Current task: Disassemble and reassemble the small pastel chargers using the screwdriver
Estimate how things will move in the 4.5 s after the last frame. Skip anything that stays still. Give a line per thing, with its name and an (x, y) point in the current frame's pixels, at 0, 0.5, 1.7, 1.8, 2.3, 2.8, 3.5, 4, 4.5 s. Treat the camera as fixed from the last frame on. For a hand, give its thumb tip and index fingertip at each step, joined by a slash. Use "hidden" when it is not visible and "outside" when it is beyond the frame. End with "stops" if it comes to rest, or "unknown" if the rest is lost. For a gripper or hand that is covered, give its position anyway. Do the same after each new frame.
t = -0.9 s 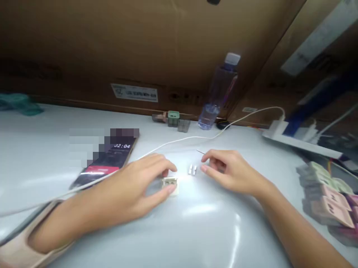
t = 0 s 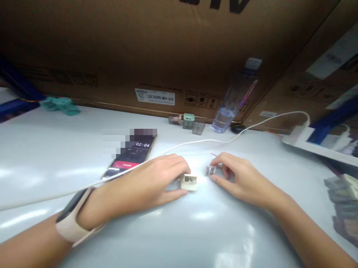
cream plastic charger housing: (189, 182) (190, 181) (191, 174) (192, 174) (193, 169) (193, 169) (189, 166) stops
small silver metal insert: (211, 170) (213, 170) (205, 170) (204, 173) (200, 169) (200, 171) (196, 168) stops
left hand: (187, 191)/(188, 182) (188, 188)/(195, 180) (193, 178)/(204, 170) (194, 178)/(205, 168) (198, 171)/(202, 162) (198, 169)/(203, 161) (198, 170)/(198, 168) (195, 174)/(198, 166) (195, 175)/(197, 164)
right hand: (214, 176)/(211, 171) (216, 173)/(212, 170) (207, 171)/(207, 157) (205, 172)/(208, 157) (200, 175)/(203, 169) (200, 171)/(202, 170) (196, 168)/(199, 167) (193, 165)/(198, 166) (194, 164)/(198, 167)

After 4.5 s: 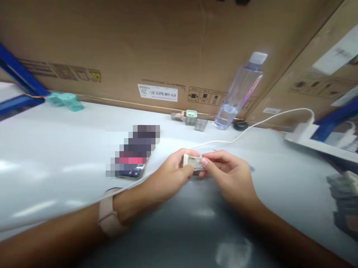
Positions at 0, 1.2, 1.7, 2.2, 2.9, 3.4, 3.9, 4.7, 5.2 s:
cream plastic charger housing: (191, 162) (191, 160) (191, 164) (191, 166) (195, 168) (194, 169) (192, 169) (195, 163) (196, 162)
small silver metal insert: (199, 163) (206, 171) (210, 179) (210, 179) (214, 174) (204, 168) (200, 170) (204, 165) (204, 165)
left hand: (198, 169)/(200, 158) (197, 168)/(198, 155) (197, 171)/(199, 159) (201, 177)/(200, 161) (201, 176)/(201, 165) (204, 180)/(205, 167) (203, 180)/(207, 165) (203, 172)/(202, 166) (204, 171)/(200, 169)
right hand: (198, 158)/(201, 161) (204, 150)/(203, 158) (205, 166)/(206, 167) (215, 189)/(200, 174) (216, 180)/(209, 175) (205, 174)/(202, 163) (199, 179)/(197, 167) (205, 172)/(202, 166) (207, 170)/(201, 168)

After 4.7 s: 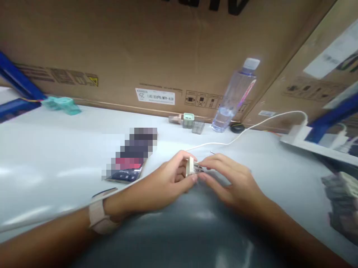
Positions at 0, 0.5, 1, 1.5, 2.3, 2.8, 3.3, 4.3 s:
left hand: (199, 176)/(199, 169) (200, 174)/(196, 172) (203, 173)/(195, 173) (203, 180)/(197, 169) (198, 171)/(198, 165) (197, 175)/(197, 166) (198, 177)/(199, 169) (195, 175)/(199, 161)
right hand: (202, 175)/(198, 169) (203, 173)/(198, 172) (206, 168)/(204, 162) (201, 176)/(197, 166) (202, 174)/(196, 173) (199, 175)/(202, 170) (195, 177)/(188, 163) (196, 178)/(187, 158)

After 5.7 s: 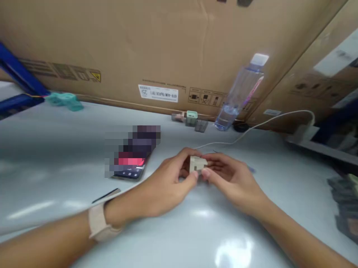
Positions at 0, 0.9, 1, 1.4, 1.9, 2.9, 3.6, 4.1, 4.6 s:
left hand: (202, 171)/(205, 160) (200, 164)/(204, 159) (201, 163)/(203, 158) (205, 168)/(205, 162) (200, 169)/(202, 166) (200, 169)/(202, 171) (203, 170)/(199, 180) (204, 176)/(203, 178) (199, 173)/(202, 156)
right hand: (199, 172)/(199, 162) (199, 167)/(202, 167) (200, 166)/(202, 169) (198, 170)/(203, 170) (198, 169)/(199, 169) (202, 171)/(204, 179) (199, 170)/(208, 187) (200, 170)/(207, 186) (221, 151)/(214, 167)

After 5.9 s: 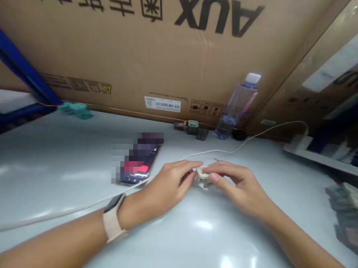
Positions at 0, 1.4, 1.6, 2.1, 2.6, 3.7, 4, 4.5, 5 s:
cream plastic charger housing: (202, 176) (204, 127) (204, 127) (206, 130) (206, 132) (207, 133) (208, 133) (206, 131) (201, 171)
translucent gray cover: (202, 134) (202, 134) (202, 134) (203, 136) (203, 137) (204, 139) (204, 139) (201, 136) (195, 176)
left hand: (196, 173)/(206, 166) (190, 178)/(200, 178) (190, 177)/(200, 177) (190, 179)/(200, 179) (191, 179)/(199, 180) (190, 178)/(200, 180) (191, 179)/(200, 180) (187, 174)/(196, 168) (208, 199)/(207, 170)
right hand: (206, 177)/(199, 174) (203, 130)/(204, 124) (203, 130)/(204, 124) (203, 133)/(204, 127) (202, 134)/(203, 128) (203, 134)/(204, 131) (204, 136)/(204, 132) (207, 133)/(203, 127) (207, 175)/(198, 168)

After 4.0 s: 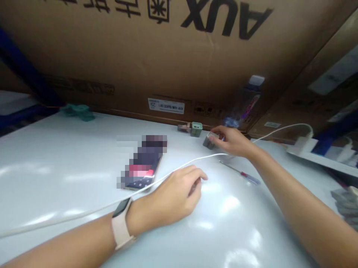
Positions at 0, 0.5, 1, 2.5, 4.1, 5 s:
cream plastic charger housing: (213, 136) (215, 135) (213, 177) (219, 174) (215, 127) (215, 127)
translucent gray cover: (209, 142) (209, 140) (205, 182) (206, 178) (213, 132) (213, 132)
pale pink charger: hidden hidden hidden hidden outside (357, 232)
left hand: (199, 184)/(208, 185) (194, 178)/(203, 173) (218, 205)/(216, 175) (214, 199)/(208, 170) (202, 188)/(207, 183) (204, 187)/(208, 182)
right hand: (209, 138)/(209, 134) (215, 137)/(209, 130) (217, 181)/(207, 173) (221, 188)/(211, 164) (349, 238)/(336, 229) unknown

